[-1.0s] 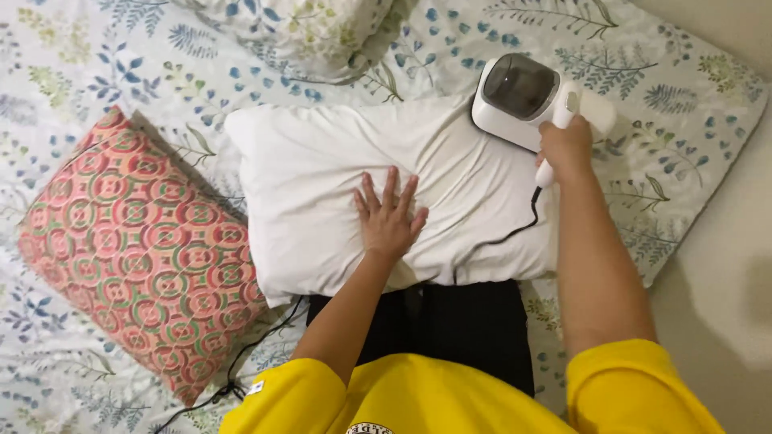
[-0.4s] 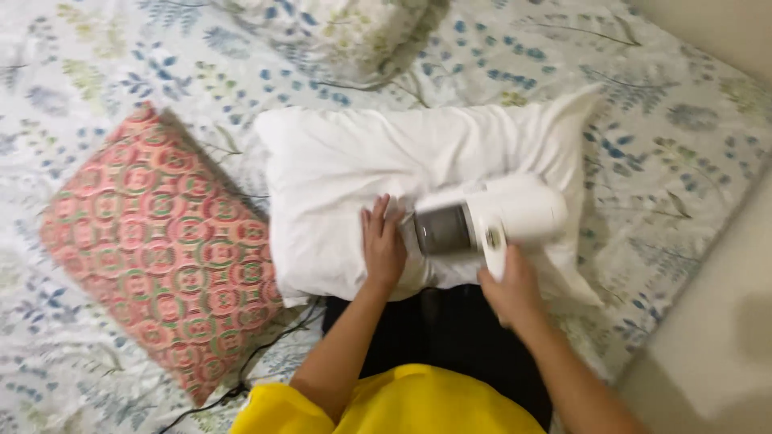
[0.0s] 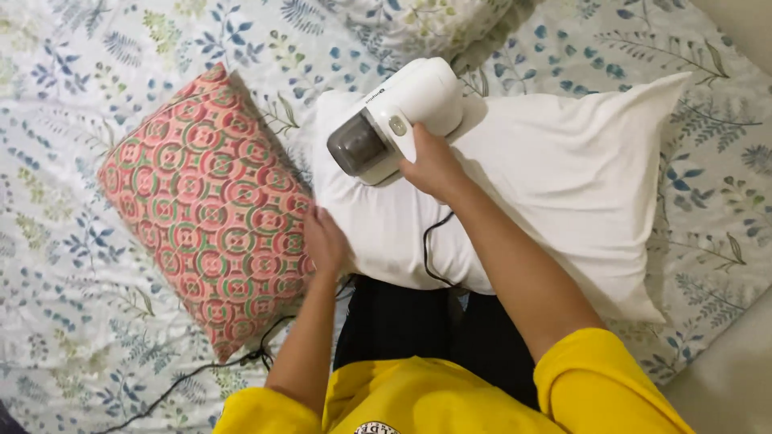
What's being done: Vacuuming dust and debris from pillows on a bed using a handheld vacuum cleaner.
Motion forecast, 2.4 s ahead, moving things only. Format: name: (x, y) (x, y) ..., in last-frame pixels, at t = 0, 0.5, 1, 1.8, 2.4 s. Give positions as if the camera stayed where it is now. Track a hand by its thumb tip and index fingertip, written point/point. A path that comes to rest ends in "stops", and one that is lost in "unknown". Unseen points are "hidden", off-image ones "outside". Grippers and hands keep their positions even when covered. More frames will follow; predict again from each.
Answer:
white handheld vacuum cleaner: (396, 121) (487, 247) (364, 129) (416, 136) (526, 263)
left hand: (323, 210)/(314, 203) (325, 197)/(329, 195) (327, 202)/(337, 206) (338, 202)/(339, 200) (357, 219)/(347, 205)
right hand: (402, 163)/(413, 139) (494, 307)/(506, 286) (370, 167)/(382, 146) (415, 178)/(425, 149) (525, 314)/(541, 293)

